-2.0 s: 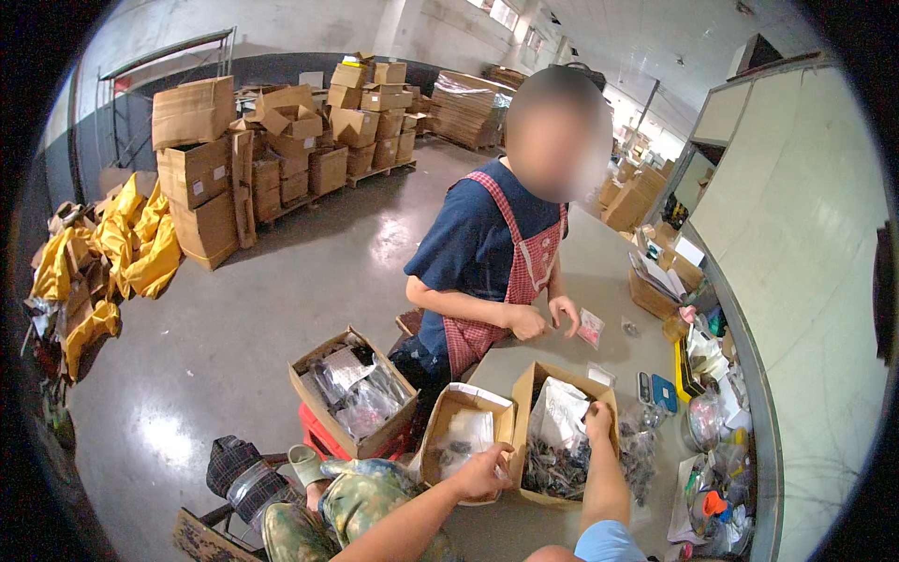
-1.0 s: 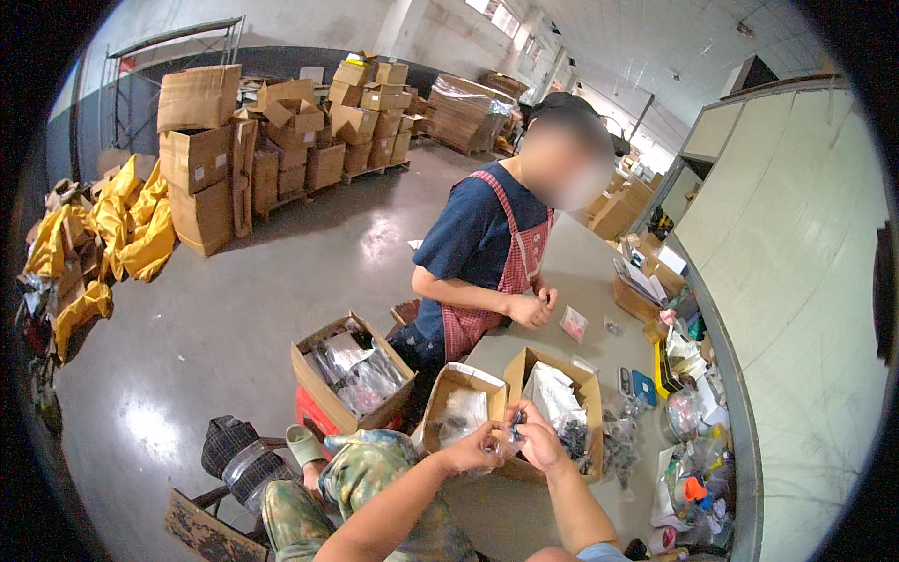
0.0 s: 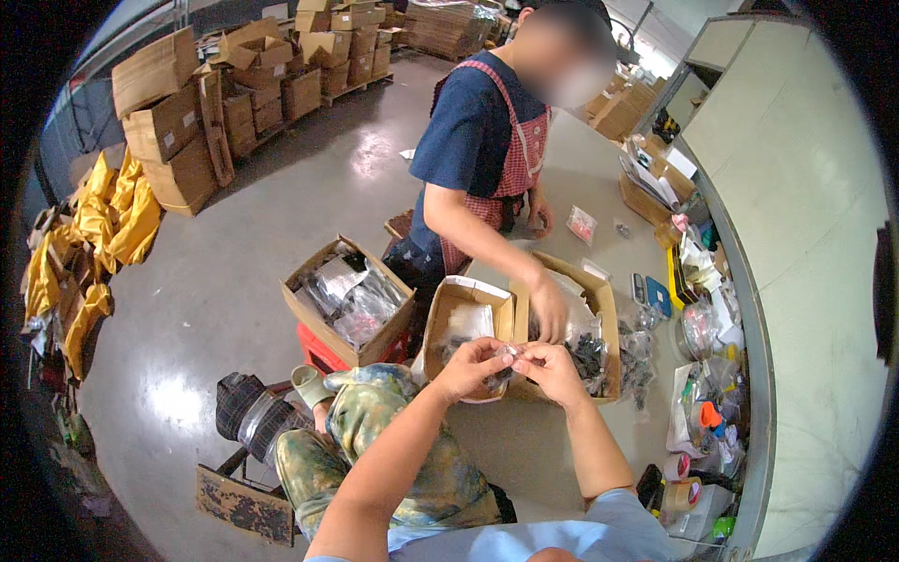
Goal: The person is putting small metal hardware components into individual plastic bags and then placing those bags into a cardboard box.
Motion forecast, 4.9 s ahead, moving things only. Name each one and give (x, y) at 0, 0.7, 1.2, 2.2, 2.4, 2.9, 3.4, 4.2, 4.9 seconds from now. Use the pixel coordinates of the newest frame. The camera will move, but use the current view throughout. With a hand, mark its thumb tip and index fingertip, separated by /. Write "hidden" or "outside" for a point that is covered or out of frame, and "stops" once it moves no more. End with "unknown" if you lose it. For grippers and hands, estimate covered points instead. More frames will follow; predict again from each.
small clear zip bag: (501, 368) (500, 377) (502, 377) (625, 353) hidden hidden hidden hidden hidden
small clear zip bag: hidden hidden hidden hidden hidden (481, 365) (492, 363) stops
left hand: (508, 355)/(511, 354) (502, 362)/(502, 367) (503, 364)/(502, 370) (476, 375)/(467, 374) (474, 378)/(466, 376) (482, 356)/(478, 352) (495, 359)/(492, 349) (501, 375)/(501, 355) (512, 373)/(502, 359)
right hand: (514, 366)/(513, 362) (506, 371)/(511, 370) (511, 373)/(516, 367) (651, 348)/(647, 355) (626, 352)/(625, 357) (546, 370)/(549, 374) (518, 366)/(521, 362) (545, 350)/(541, 347) (603, 283)/(599, 290)

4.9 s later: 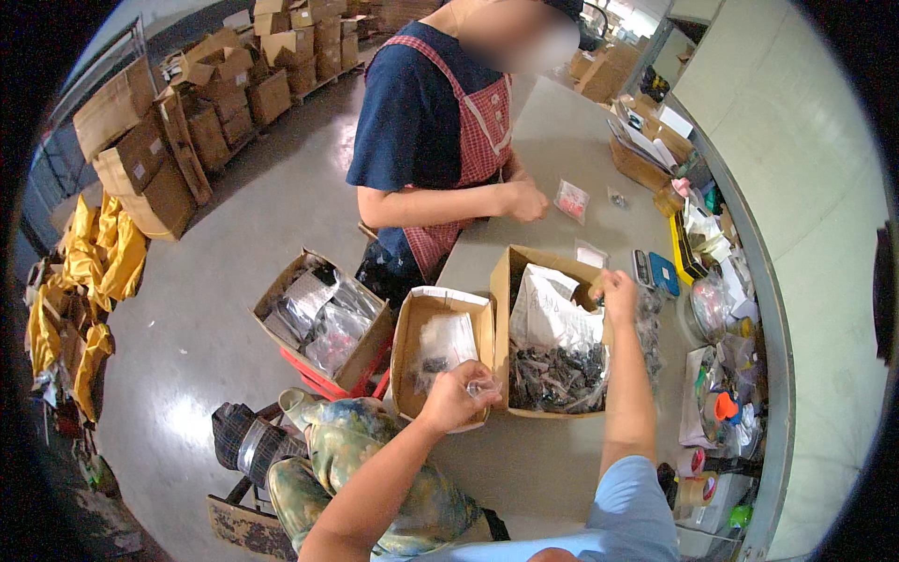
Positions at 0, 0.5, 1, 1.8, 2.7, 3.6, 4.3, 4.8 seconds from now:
small clear zip bag: (479, 389) (493, 379) (492, 387) (477, 407) (469, 424) (477, 419) (499, 393) (502, 394)
wrapped dark hardware parts: (598, 296) (582, 313) (542, 358) (480, 404) (478, 396) (477, 420) hidden hidden
left hand: (497, 396)/(486, 378) (508, 398)/(502, 366) (510, 407)/(509, 381) (502, 418)/(514, 395) (488, 419)/(503, 400) (492, 410)/(500, 366) (499, 384)/(498, 382) (503, 385)/(501, 384)
right hand: (603, 272)/(598, 279) (585, 312)/(585, 309) (552, 342)/(545, 344) (495, 401)/(486, 396) (496, 395)/(489, 373) (492, 416)/(493, 408) (497, 401)/(499, 392) (510, 389)/(513, 385)

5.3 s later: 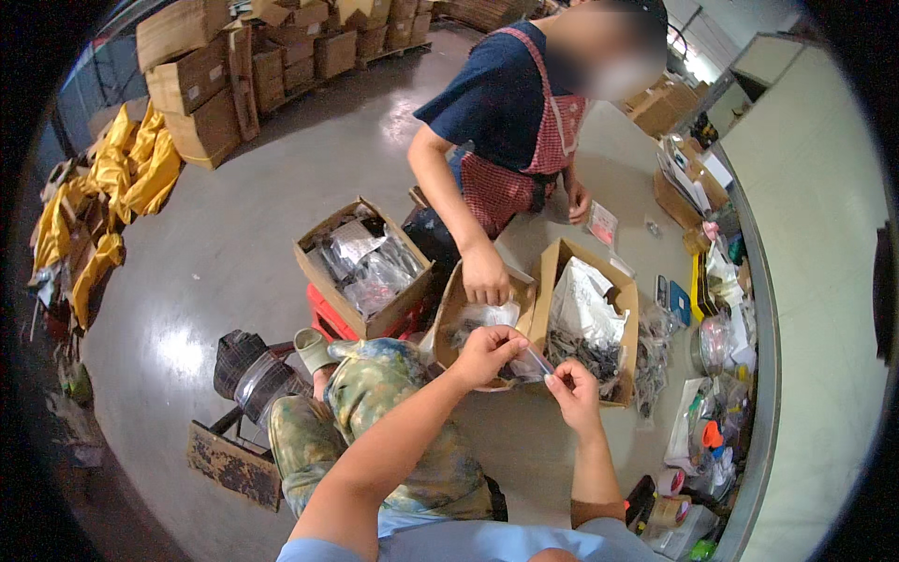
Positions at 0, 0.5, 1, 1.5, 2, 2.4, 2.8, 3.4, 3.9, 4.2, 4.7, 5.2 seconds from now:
small clear zip bag: hidden hidden hidden (500, 353) (506, 363) (517, 360) (513, 360) (515, 360) (515, 364) (511, 358) (509, 357) (509, 365)
wrapped dark hardware parts: hidden hidden hidden hidden hidden hidden hidden (604, 340) (631, 329) (598, 300) (605, 312) (614, 328)
left hand: (523, 342)/(523, 349) (490, 355)/(487, 350) (491, 356)/(476, 352) (505, 347)/(496, 346) (503, 354)/(500, 345) (515, 365)/(526, 332) (514, 378)/(520, 347) (524, 374)/(526, 346) (523, 377)/(524, 353) (519, 374)/(520, 350) (516, 378)/(519, 343) (522, 385)/(526, 360)
right hand: (549, 378)/(557, 381) (664, 366)/(663, 374) (578, 366)/(580, 376) (579, 368)/(582, 373) (526, 367)/(528, 356) (511, 388)/(516, 371) (601, 344)/(606, 333) (602, 341)/(605, 333) (622, 335)/(631, 334) (600, 292)/(609, 294) (592, 323)/(592, 323) (618, 328)/(619, 318)

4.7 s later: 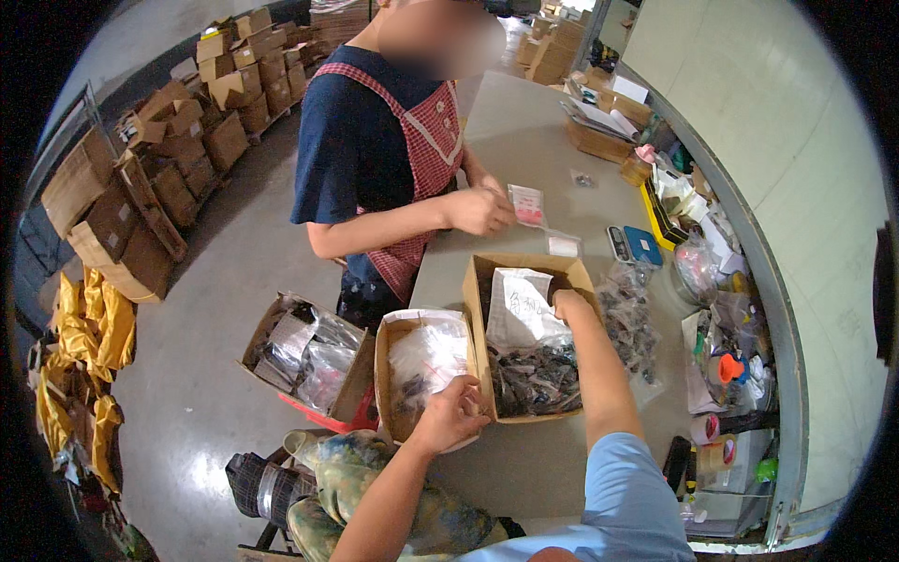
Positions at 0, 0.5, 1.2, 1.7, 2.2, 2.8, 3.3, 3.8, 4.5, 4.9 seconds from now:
small clear zip bag: (471, 402) (474, 410) (472, 422) (455, 458) (478, 420) (475, 419) (474, 419) (474, 415) hidden hidden
wrapped dark hardware parts: (565, 303) (573, 328) (487, 401) (456, 456) hidden hidden hidden hidden hidden hidden
left hand: (486, 420)/(476, 384) (494, 425)/(490, 397) (488, 443)/(494, 411) (468, 429)/(486, 386) (471, 398)/(480, 398) (471, 396)/(472, 395) (474, 400)/(476, 401) (469, 396)/(472, 397) (462, 398)/(456, 387) (452, 377)/(451, 371)
right hand: (561, 314)/(562, 312) (578, 327)/(576, 314) (488, 406)/(471, 378) (475, 455)/(466, 438) (485, 410)/(488, 403) (484, 412)/(481, 401) (484, 413)/(487, 404) (492, 412)/(498, 410) (626, 363)/(627, 369) (538, 399)/(546, 398)

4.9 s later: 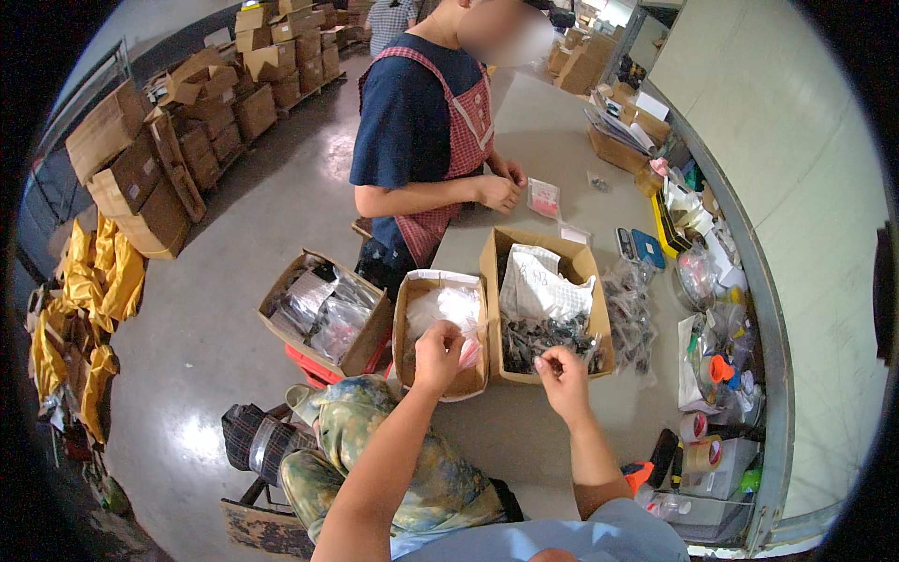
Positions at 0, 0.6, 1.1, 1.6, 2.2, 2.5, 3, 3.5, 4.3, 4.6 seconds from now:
small clear zip bag: (468, 353) (479, 355) (486, 364) (490, 381) (484, 373) (491, 369) (487, 370) (485, 372) (470, 396) (460, 396)
wrapped dark hardware parts: hidden hidden hidden hidden (588, 325) (574, 307) (557, 288) (544, 287) (491, 364) (466, 373)
left hand: (459, 337)/(459, 331) (480, 360)/(470, 353) (485, 378)/(488, 360) (490, 390)/(497, 351) (490, 383)/(492, 359) (496, 378)/(500, 356) (494, 380)/(494, 354) (499, 384)/(494, 361) (494, 409)/(508, 376) (480, 391)/(495, 359)
right hand: (538, 361)/(545, 361) (495, 368)/(497, 359) (488, 385)/(493, 375) (483, 413)/(486, 396) (599, 313)/(605, 320) (576, 258)/(577, 257) (554, 294)/(550, 290) (567, 288)/(571, 295) (491, 360)/(479, 333) (479, 372)/(469, 349)

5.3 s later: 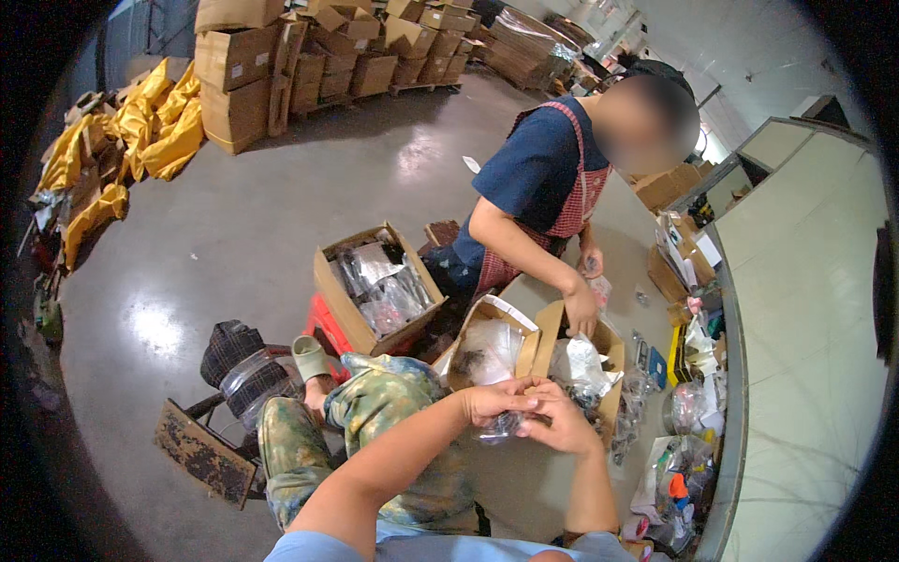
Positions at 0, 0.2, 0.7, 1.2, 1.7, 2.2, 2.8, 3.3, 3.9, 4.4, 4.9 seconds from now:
small clear zip bag: (499, 426) (498, 427) (532, 409) (523, 412) (521, 412) (526, 406) hidden hidden hidden hidden hidden
small clear zip bag: hidden hidden hidden hidden hidden hidden hidden (508, 384) (526, 399) (521, 411) (515, 406)
left hand: (538, 398)/(551, 387) (538, 378)/(552, 389) (537, 391)/(539, 393) (532, 394)/(533, 397) (529, 400)/(520, 405) (525, 387)/(524, 392) (482, 383)/(480, 380) (513, 379)/(509, 377) (519, 401)/(518, 391) (518, 414)/(535, 389) (516, 416)/(522, 404)
right hand: (523, 427)/(520, 412) (514, 423)/(516, 415) (543, 403)/(547, 393) (538, 401)/(540, 400) (535, 405)/(542, 404) (548, 416)/(553, 418) (590, 415)/(592, 414) (566, 415)/(567, 417) (534, 410)/(542, 395) (503, 439)/(510, 423) (598, 416)/(600, 412)

